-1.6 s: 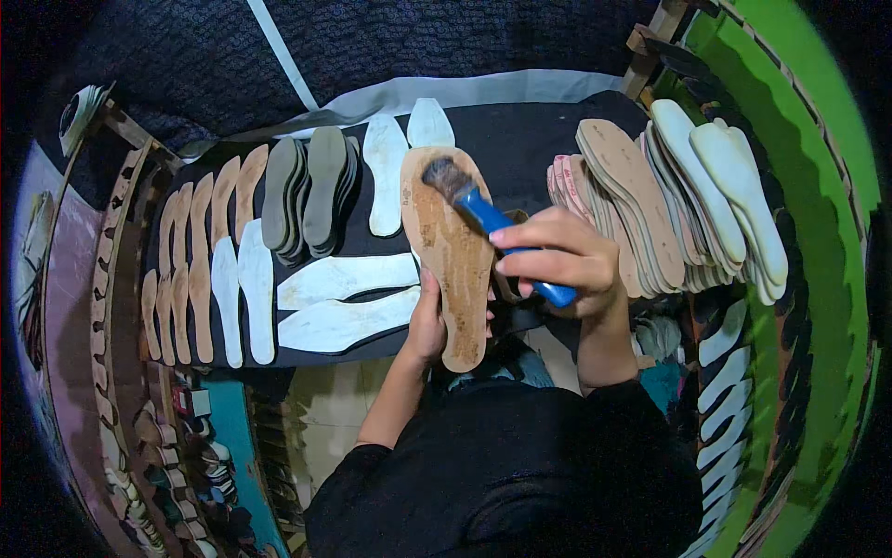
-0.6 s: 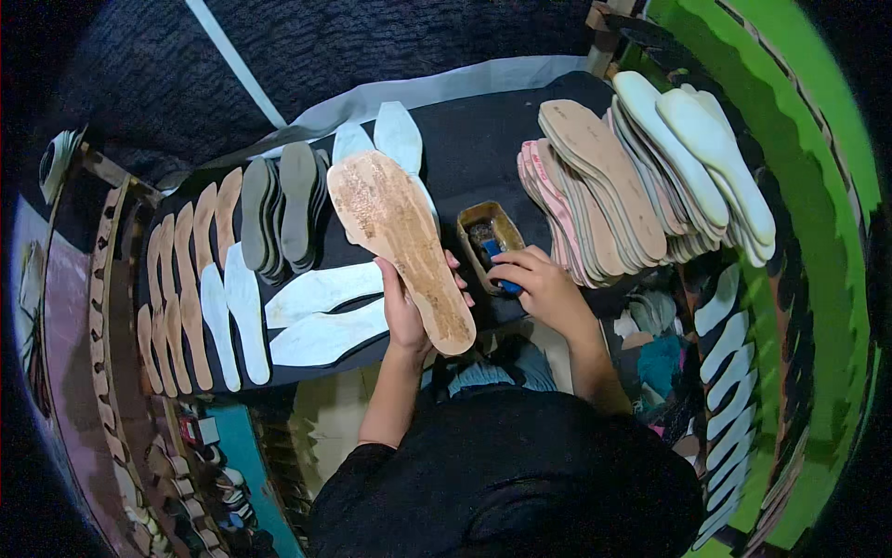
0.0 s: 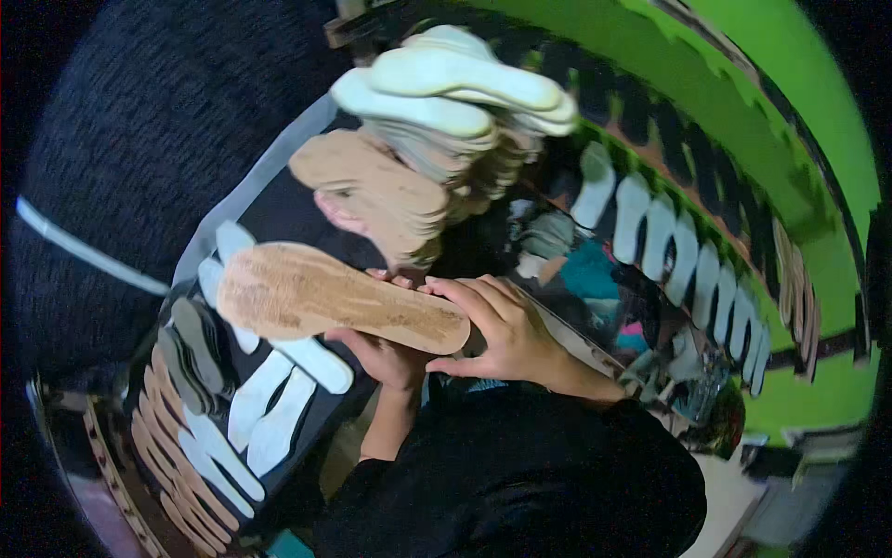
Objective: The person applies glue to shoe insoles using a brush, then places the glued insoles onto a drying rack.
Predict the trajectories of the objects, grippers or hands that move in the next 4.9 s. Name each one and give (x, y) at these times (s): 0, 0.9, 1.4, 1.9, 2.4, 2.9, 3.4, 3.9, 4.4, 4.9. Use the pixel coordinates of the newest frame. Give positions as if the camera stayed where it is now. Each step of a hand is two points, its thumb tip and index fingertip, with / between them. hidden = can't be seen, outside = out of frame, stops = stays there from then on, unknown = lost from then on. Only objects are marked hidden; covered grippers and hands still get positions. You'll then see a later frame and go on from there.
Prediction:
tan insole: (339, 299) (768, 240) (759, 239) (762, 237) (765, 242) (765, 242) (765, 242) (765, 242) hidden hidden
tan insole: (369, 174) (369, 174) (369, 174) (369, 174) (369, 174) (369, 174) (352, 157) (271, 336) (270, 358) (275, 358)
left hand: (317, 335)/(369, 273) (634, 324)/(633, 303) (631, 336)/(634, 335) (614, 345)/(614, 344) (504, 340)/(514, 333) (352, 348)/(365, 337) (321, 336)/(332, 322) (262, 360)/(287, 302) (255, 378)/(294, 343) (260, 378)/(305, 345)
right hand: (436, 359)/(439, 281) (759, 286)/(777, 287) (753, 266)/(765, 275) (755, 263)/(769, 276) (639, 247)/(654, 222) (387, 205)/(403, 159) (392, 190)/(409, 143) (327, 360)/(302, 306) (378, 320)/(348, 318) (355, 292)/(344, 277)

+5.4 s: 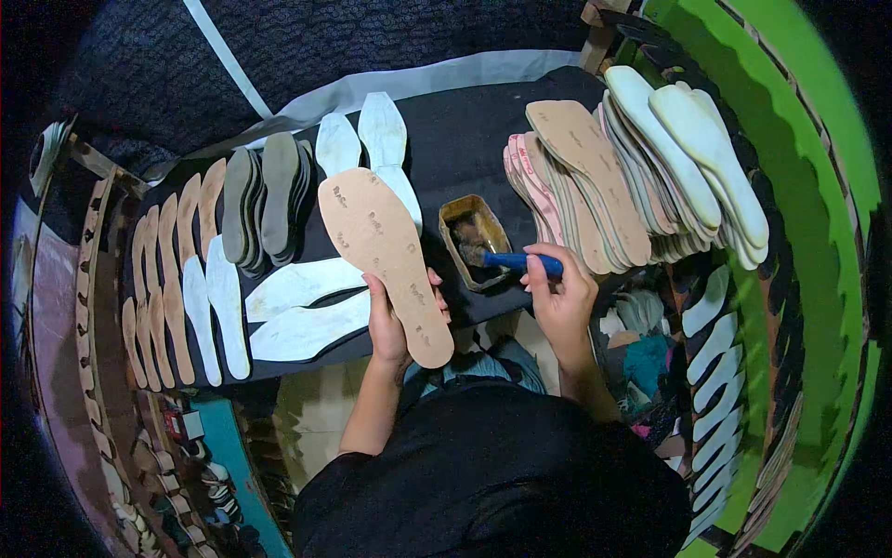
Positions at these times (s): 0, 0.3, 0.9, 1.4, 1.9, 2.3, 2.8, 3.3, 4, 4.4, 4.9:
blue-handled glue brush: (511, 261) (511, 257) (438, 294) (472, 310) (457, 275) (462, 204) (457, 199) (470, 197) (492, 263) (483, 291) (476, 307)
tan insole: (387, 264) (410, 265) (406, 260) (384, 250) (402, 250) (426, 252) (427, 248) (431, 245) (409, 240) (385, 233) (352, 235)
left hand: (358, 273)/(431, 273) (375, 271)/(449, 278) (376, 272)/(424, 264) (352, 260)/(415, 252) (380, 261)/(443, 263) (389, 265)/(455, 271) (392, 258)/(452, 263) (396, 254)/(454, 259) (381, 249)/(447, 251) (362, 251)/(424, 235) (337, 253)/(397, 231)
right hand: (529, 260)/(534, 251) (532, 288)/(550, 262) (470, 345)/(461, 330) (505, 354)/(498, 333) (477, 309)/(473, 293) (482, 252)/(486, 223) (485, 253)/(480, 226) (495, 246)/(492, 223) (517, 301)/(515, 274) (504, 333)/(500, 303) (502, 349)/(494, 314)

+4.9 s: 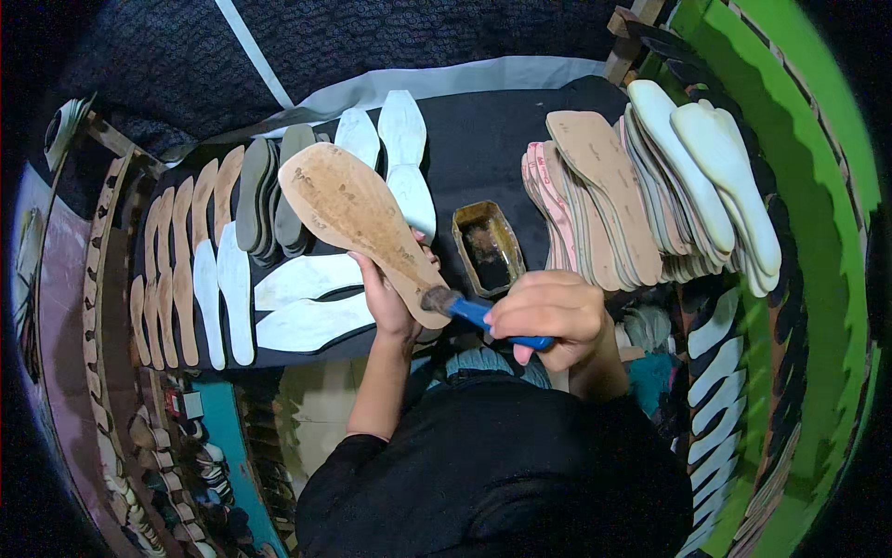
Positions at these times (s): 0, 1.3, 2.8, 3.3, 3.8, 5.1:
blue-handled glue brush: (482, 317) (480, 316) (501, 322) (466, 323) (462, 318) (489, 252)
tan insole: (365, 233) (359, 231) (407, 242) (399, 240) (385, 235) (396, 241)
left hand: (349, 251)/(410, 233) (338, 248)/(386, 219) (383, 256)/(436, 244) (373, 255)/(430, 237) (364, 254)/(413, 230) (369, 254)/(425, 229)
right hand: (504, 361)/(499, 325) (507, 365)/(501, 329) (516, 363)/(518, 332) (490, 368)/(489, 348) (493, 368)/(487, 344) (518, 278)/(499, 259)

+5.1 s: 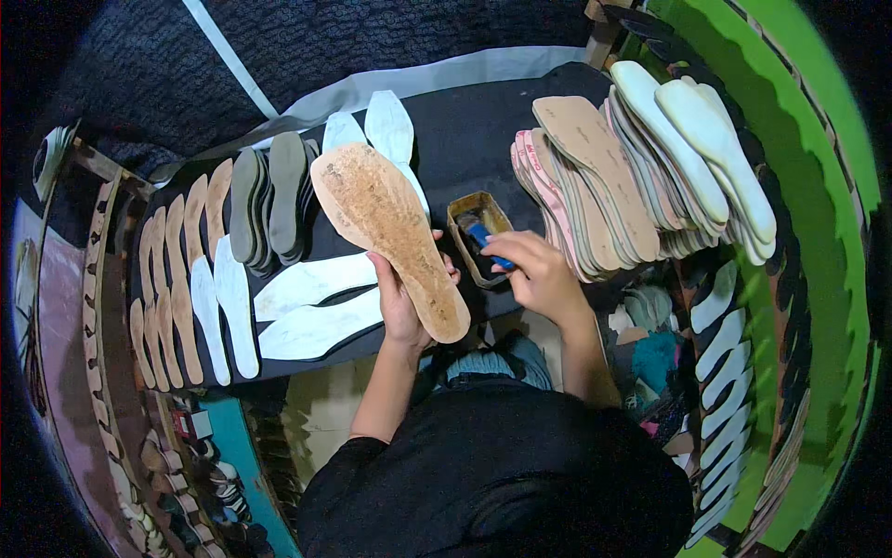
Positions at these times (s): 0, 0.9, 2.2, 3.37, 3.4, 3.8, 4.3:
tan insole: (392, 239) (623, 305) (795, 403) (797, 399) (797, 399) (797, 399) hidden
tan insole: (599, 173) (599, 173) (599, 173) (599, 173) (595, 168) (570, 151) (353, 257)
left hand: (365, 253)/(419, 224) (591, 321)/(643, 288) (665, 398)/(672, 371) (440, 342)/(456, 305) (431, 333)/(448, 296) (401, 269)/(426, 231) (321, 273)/(378, 230)
right hand: (517, 265)/(496, 247) (629, 407)/(682, 356) (777, 416)/(781, 435) (612, 232)/(654, 206) (611, 229)/(651, 205) (603, 233)/(641, 198) (497, 336)/(476, 264)

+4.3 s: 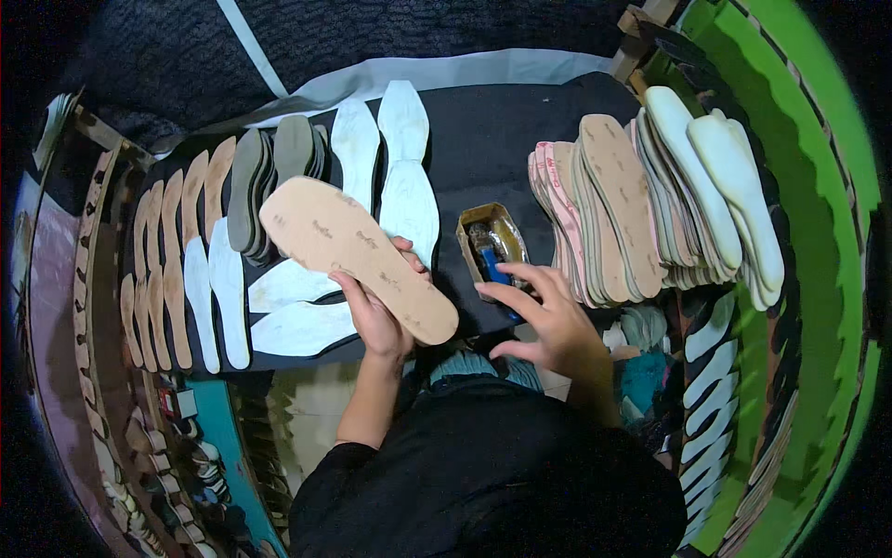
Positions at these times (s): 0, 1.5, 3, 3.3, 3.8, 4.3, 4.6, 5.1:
blue-handled glue brush: (493, 266) (433, 290) (438, 321) (450, 260) (447, 275) (435, 339) (414, 308) (425, 354)
tan insole: (358, 258) (403, 270) (409, 274) (414, 278) (400, 277) (368, 275) (357, 277) (353, 280)
left hand: (323, 274)/(387, 234) (368, 279)/(426, 271) (375, 282)/(426, 278) (380, 288)/(434, 280) (367, 289)/(427, 278) (343, 291)/(400, 273) (334, 296)/(369, 266) (323, 291)/(375, 263)
right hand: (500, 355)/(487, 284) (468, 341)/(459, 327) (480, 352)/(467, 335) (487, 299)/(480, 282) (475, 316)/(470, 296) (460, 357)/(454, 340) (453, 348)/(437, 332) (458, 377)/(448, 367)

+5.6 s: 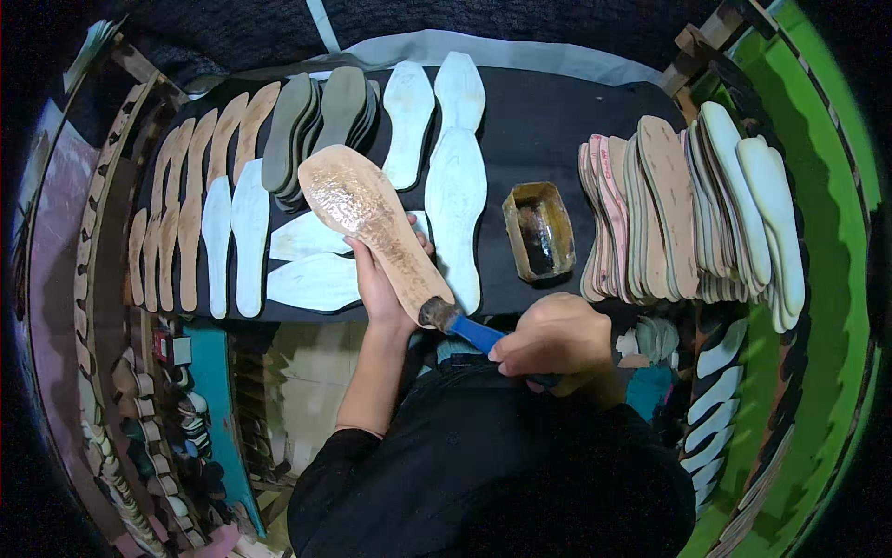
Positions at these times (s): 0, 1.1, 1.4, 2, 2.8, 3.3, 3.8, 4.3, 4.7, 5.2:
blue-handled glue brush: (484, 338) (539, 259) (565, 250) (552, 246) (536, 241) stops
tan insole: (376, 233) (458, 240) (456, 238) (586, 224) (790, 440) (785, 427) stops
tan insole: (670, 204) (670, 204) (670, 204) (670, 204) (670, 204) (670, 204) (670, 204) (670, 204) (670, 204) (476, 220)
left hand: (350, 236)/(402, 212) (418, 236)/(483, 233) (419, 234)/(484, 234) (537, 208)/(606, 228) (735, 433)/(740, 419) (717, 422)/(708, 432) (695, 409)/(692, 415) (613, 384)/(624, 377) (526, 332)/(546, 324) (443, 249)/(505, 219)
right hand: (526, 377)/(505, 360) (559, 319)/(555, 304) (590, 277)/(584, 254) (607, 335)/(619, 303) (756, 467)/(768, 476) (769, 435)/(764, 449) (777, 431)/(784, 442) (681, 307)/(719, 281) (665, 250)/(690, 242) (518, 316)/(556, 264)

